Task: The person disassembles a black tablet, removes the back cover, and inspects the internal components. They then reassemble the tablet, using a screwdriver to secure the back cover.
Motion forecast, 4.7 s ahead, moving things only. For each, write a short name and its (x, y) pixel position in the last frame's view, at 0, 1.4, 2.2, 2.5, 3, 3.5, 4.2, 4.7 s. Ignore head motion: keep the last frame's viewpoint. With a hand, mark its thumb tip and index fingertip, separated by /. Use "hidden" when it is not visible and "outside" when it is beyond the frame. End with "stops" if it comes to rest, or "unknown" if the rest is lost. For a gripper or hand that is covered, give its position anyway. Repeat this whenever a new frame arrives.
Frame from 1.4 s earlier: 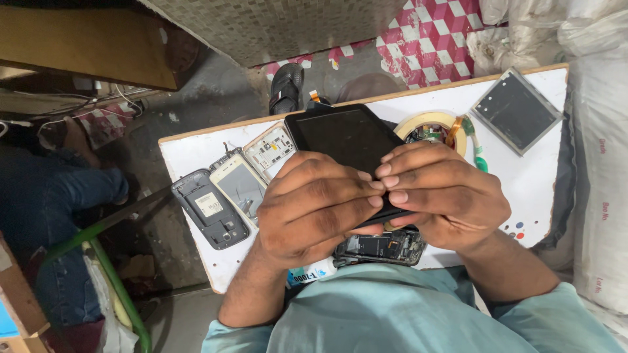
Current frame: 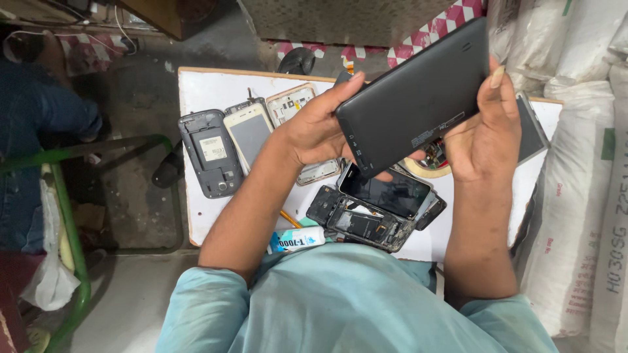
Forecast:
black tablet: (414, 98) (437, 142) (414, 137) (415, 140) (382, 102) (387, 109) (377, 117) (373, 111)
black tablet back cover: (414, 98) (446, 149) (462, 133) (442, 144) (477, 118) (420, 163) (377, 129) (375, 115)
left hand: (351, 75)/(411, 103) (390, 201)/(435, 106) (406, 185)/(435, 90) (395, 177)/(420, 81) (356, 116)/(399, 72) (355, 81)/(403, 98) (333, 64)/(403, 81) (326, 82)/(394, 85)
right hand: (497, 78)/(482, 56) (444, 158)/(505, 92) (430, 164)/(519, 90) (417, 171)/(517, 109) (496, 128)/(539, 96) (441, 184)/(445, 194) (402, 151)/(395, 151) (393, 196)/(386, 159)

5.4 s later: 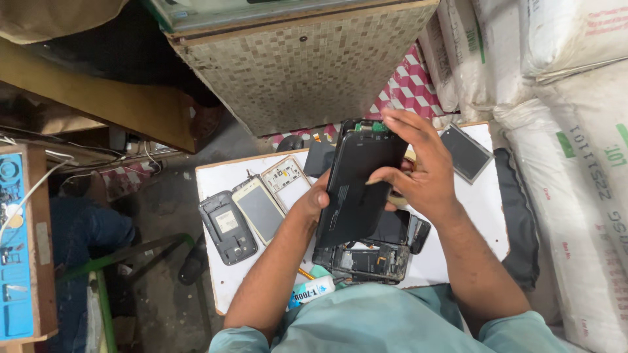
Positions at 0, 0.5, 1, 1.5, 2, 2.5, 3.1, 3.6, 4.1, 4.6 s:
black tablet: (356, 184) (371, 188) (373, 226) (375, 245) (389, 214) (358, 153) (354, 134) (347, 127) (354, 141) (360, 156)
black tablet back cover: (358, 188) (371, 188) (373, 229) hidden hidden hidden hidden hidden (354, 129) (361, 149)
left hand: (325, 198)/(385, 155) (314, 212)/(396, 173) (293, 254)/(364, 224) (310, 252)/(363, 230) (331, 169)/(371, 158) (328, 145)/(333, 117) (320, 147)/(317, 122) (316, 138)/(314, 121) (307, 141)/(291, 122) (318, 156)/(300, 143)
right hand: (368, 178)/(388, 123) (388, 185)/(419, 136) (378, 235)/(374, 193) (375, 278)/(377, 250) (392, 248)/(393, 244) (367, 230)/(377, 176) (386, 154)/(386, 144) (380, 158)/(387, 143) (407, 158)/(405, 146) (399, 163)/(399, 149)

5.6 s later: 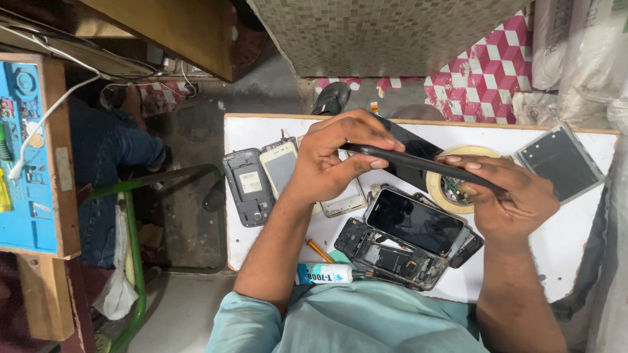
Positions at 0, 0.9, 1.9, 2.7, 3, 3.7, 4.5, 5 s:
black tablet: (422, 165) (428, 160) (459, 137) (443, 128) (420, 134) (400, 191) (488, 147) (479, 140)
black tablet back cover: (422, 163) (430, 149) hidden hidden hidden hidden hidden hidden
left hand: (386, 163)/(388, 143) (372, 142)/(372, 124) (416, 167)/(405, 115) (411, 152)/(405, 106) (388, 125)/(381, 98) (412, 169)/(409, 137) (424, 171)/(424, 147) (414, 160)/(414, 135)
right hand: (468, 185)/(469, 166) (466, 176)/(482, 161) (494, 161)/(489, 118) (472, 172)/(470, 123) (511, 167)/(479, 129) (443, 174)/(442, 157) (531, 154)/(532, 138) (533, 154)/(528, 121)

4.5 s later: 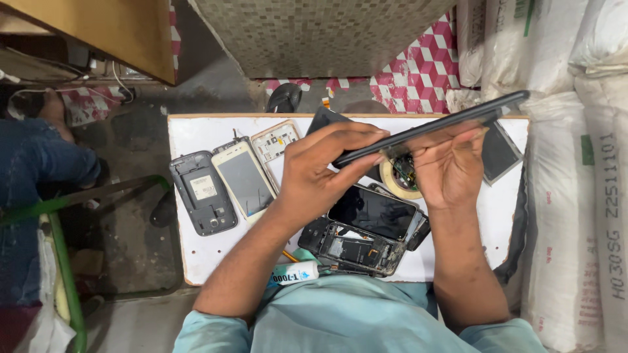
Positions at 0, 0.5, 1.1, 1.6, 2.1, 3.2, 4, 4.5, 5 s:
black tablet: (432, 132) (424, 126) (399, 134) (380, 130) (386, 127) (345, 205) (336, 154) (333, 198) (342, 210)
black tablet back cover: hidden hidden hidden hidden hidden (349, 204) (336, 154) (333, 198) (342, 210)
left hand: (378, 158)/(377, 134) (368, 148)/(367, 122) (363, 136)/(361, 112) (363, 115)/(357, 87) (362, 107)/(346, 70) (337, 90)/(348, 146) (253, 160)/(294, 155) (301, 203)/(304, 190) (312, 204)/(266, 157)
right hand: (466, 137)/(466, 123) (468, 137)/(462, 108) (451, 148)/(436, 100) (401, 139)/(397, 124) (389, 152)/(386, 130) (365, 239)/(345, 166) (364, 189)/(363, 171) (374, 232)/(347, 189) (397, 234)/(346, 195)

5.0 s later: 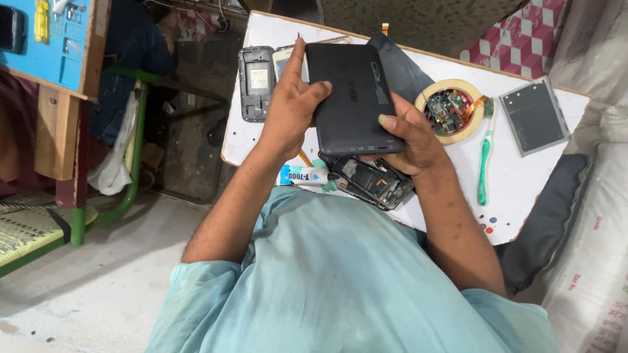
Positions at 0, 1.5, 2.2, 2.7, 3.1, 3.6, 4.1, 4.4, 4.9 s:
black tablet: (351, 99) (339, 106) (344, 111) (344, 113) (340, 110) (333, 103) (305, 95) (257, 92) (266, 109)
black tablet back cover: (351, 99) (339, 106) (344, 111) (344, 113) (340, 110) (333, 103) (305, 95) (257, 92) (266, 109)
left hand: (328, 83)/(306, 40) (298, 100)/(293, 72) (311, 88)/(300, 60) (304, 98)/(293, 69) (305, 96)/(276, 57) (314, 106)/(313, 78) (272, 91)/(270, 70) (231, 100)/(231, 80) (240, 115)/(247, 97)
right hand: (388, 117)/(360, 90) (394, 145)/(377, 84) (394, 146)/(379, 89) (392, 150)/(380, 92) (383, 154)/(376, 92) (421, 125)/(395, 70) (504, 104)/(431, 86) (517, 102)/(442, 90) (417, 109)/(387, 99)

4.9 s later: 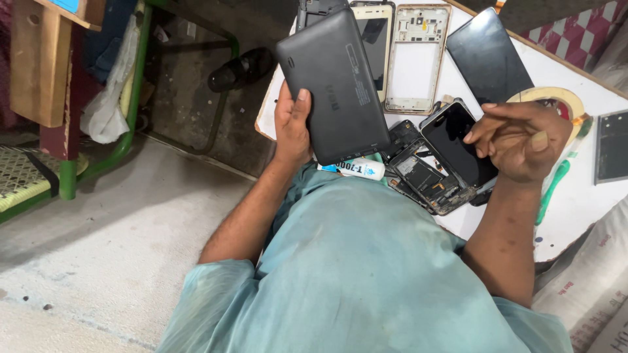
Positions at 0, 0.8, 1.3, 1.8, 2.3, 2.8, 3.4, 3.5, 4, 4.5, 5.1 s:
black tablet: (334, 86) (340, 101) (328, 93) (322, 88) (331, 84) (332, 73) (337, 82) (338, 81) (351, 70) (342, 65) (337, 80)
black tablet back cover: (334, 86) (340, 101) (328, 93) (322, 88) (331, 84) (332, 73) (337, 82) (338, 81) (351, 70) (342, 65) (337, 80)
orange precision screwdriver: hidden hidden hidden (357, 145) (355, 139) (373, 125) (445, 122) (446, 122) (448, 114) (442, 102) (407, 130)
left hand: (303, 90)/(310, 66) (314, 102)/(316, 74) (296, 96)/(305, 73) (290, 91)/(300, 69) (299, 83)/(310, 62) (300, 74)/(313, 58) (322, 86)/(322, 55) (322, 86)/(323, 53) (336, 81)/(333, 50) (334, 77)/(330, 48) (327, 93)/(334, 65)
right hand: (546, 140)/(490, 108) (428, 116)/(431, 95) (383, 132)/(382, 116) (356, 155)/(362, 141) (349, 154)/(353, 138) (368, 132)/(369, 115) (460, 115)/(485, 98) (463, 117)/(489, 100) (464, 108)/(491, 91) (443, 106)/(473, 74) (401, 130)/(408, 119)

